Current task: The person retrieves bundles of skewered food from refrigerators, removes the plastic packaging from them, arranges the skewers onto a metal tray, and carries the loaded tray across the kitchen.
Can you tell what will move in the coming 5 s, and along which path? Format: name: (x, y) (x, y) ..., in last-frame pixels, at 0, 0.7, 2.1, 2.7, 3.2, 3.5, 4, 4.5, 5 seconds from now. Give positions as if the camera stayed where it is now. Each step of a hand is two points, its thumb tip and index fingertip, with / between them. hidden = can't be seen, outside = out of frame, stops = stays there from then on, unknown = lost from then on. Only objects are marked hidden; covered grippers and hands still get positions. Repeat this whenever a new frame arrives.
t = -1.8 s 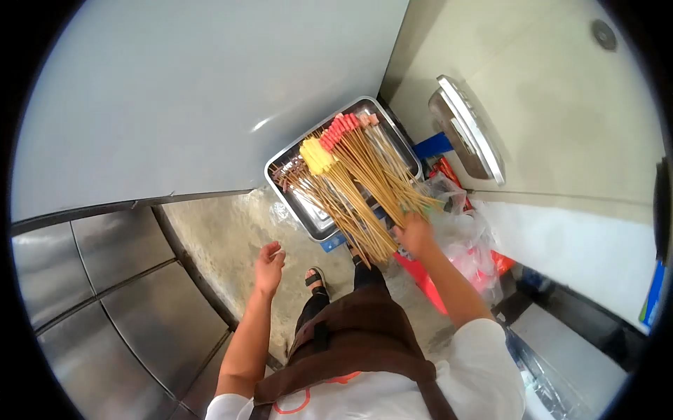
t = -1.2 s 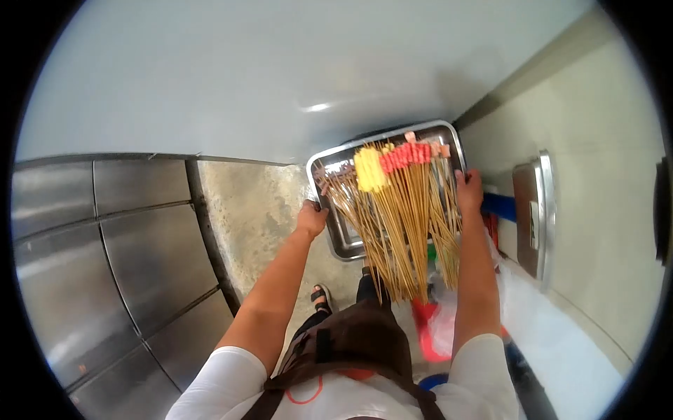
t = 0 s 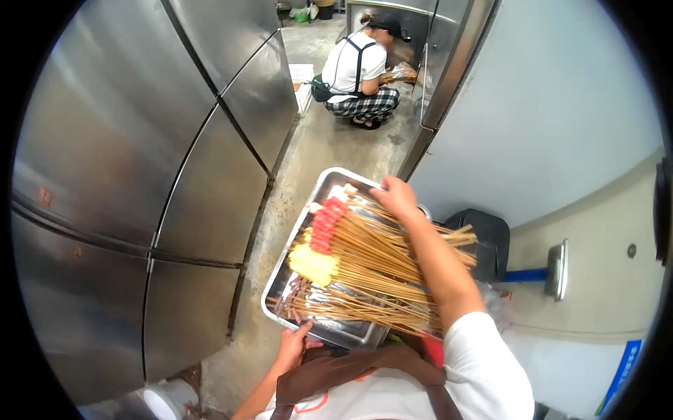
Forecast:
metal tray of food skewers: (342, 260) (321, 241) (320, 244) (314, 242) (316, 245) stops
left hand: (310, 324)/(313, 321) (312, 308)/(312, 309) (304, 307)/(306, 305) unknown
right hand: (373, 192)/(385, 190) (307, 174)/(313, 166) (330, 171)/(336, 161) stops

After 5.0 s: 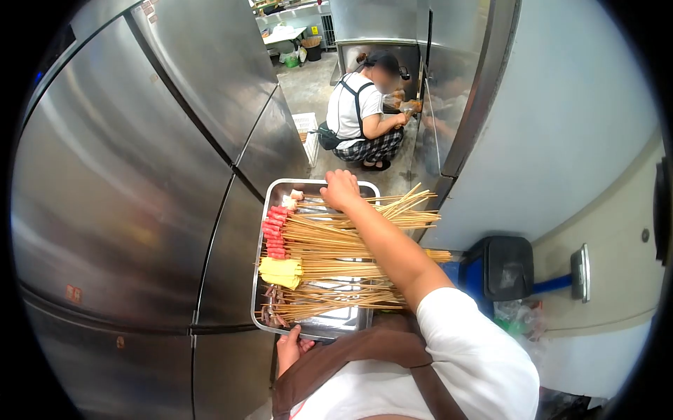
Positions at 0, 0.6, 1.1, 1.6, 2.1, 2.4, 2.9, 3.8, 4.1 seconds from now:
right hand: (324, 190)/(329, 182) (325, 190)/(332, 181) (324, 191)/(332, 182) (326, 192)/(333, 183) (321, 182)/(326, 165) (320, 190)/(329, 180) (310, 183)/(330, 193) (311, 192)/(322, 191) (310, 188)/(324, 190)

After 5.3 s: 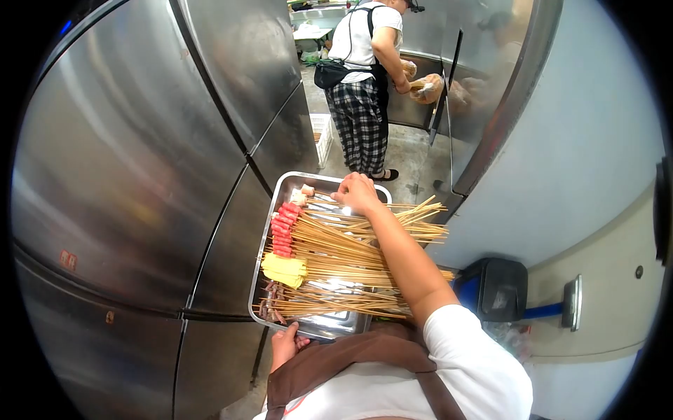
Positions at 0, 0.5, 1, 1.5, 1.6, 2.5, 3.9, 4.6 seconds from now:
metal tray of food skewers: (320, 256) (318, 256) (316, 258) (314, 260) (315, 260) (327, 244) (353, 209) (338, 201)
left hand: (295, 323)/(299, 326) (294, 324)/(299, 327) (288, 324)/(292, 328) (285, 321)/(289, 325) (287, 321)/(291, 325) (304, 311)/(307, 314) (359, 276)/(360, 279) (363, 257)/(358, 260)
right hand: (329, 192)/(344, 196) (332, 200)/(342, 200) (330, 195)/(345, 200) (331, 199)/(344, 203) (331, 199)/(343, 203) (340, 187)/(350, 191) (339, 161)/(346, 162) (316, 160)/(321, 159)

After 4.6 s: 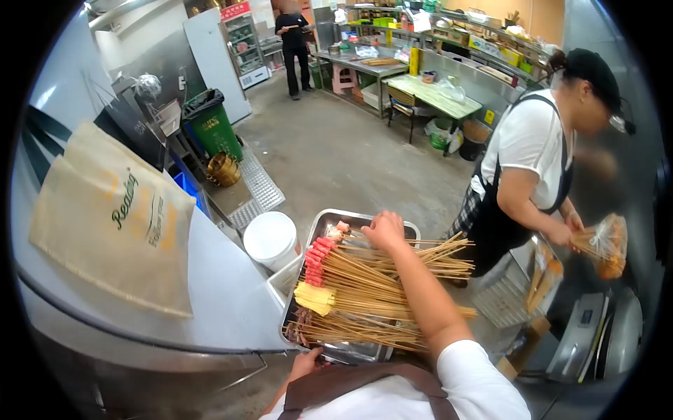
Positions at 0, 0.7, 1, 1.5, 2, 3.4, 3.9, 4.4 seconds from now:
metal tray of food skewers: (351, 288) (369, 239) (369, 210) (356, 167) (329, 121) (257, 78) (249, 69) (261, 57)
left hand: (324, 352)/(324, 350) (377, 300)/(378, 304) (375, 275)/(374, 276) (363, 217)/(356, 215) (324, 150)/(323, 153) (253, 90)/(253, 92) (242, 78)/(243, 80) (251, 64)/(251, 65)
right hand: (363, 229)/(374, 230) (354, 193)/(361, 193) (361, 167)/(367, 168) (352, 138)/(356, 139) (332, 98)/(336, 100) (258, 68)/(261, 69) (251, 60)/(253, 61) (265, 50)/(269, 50)

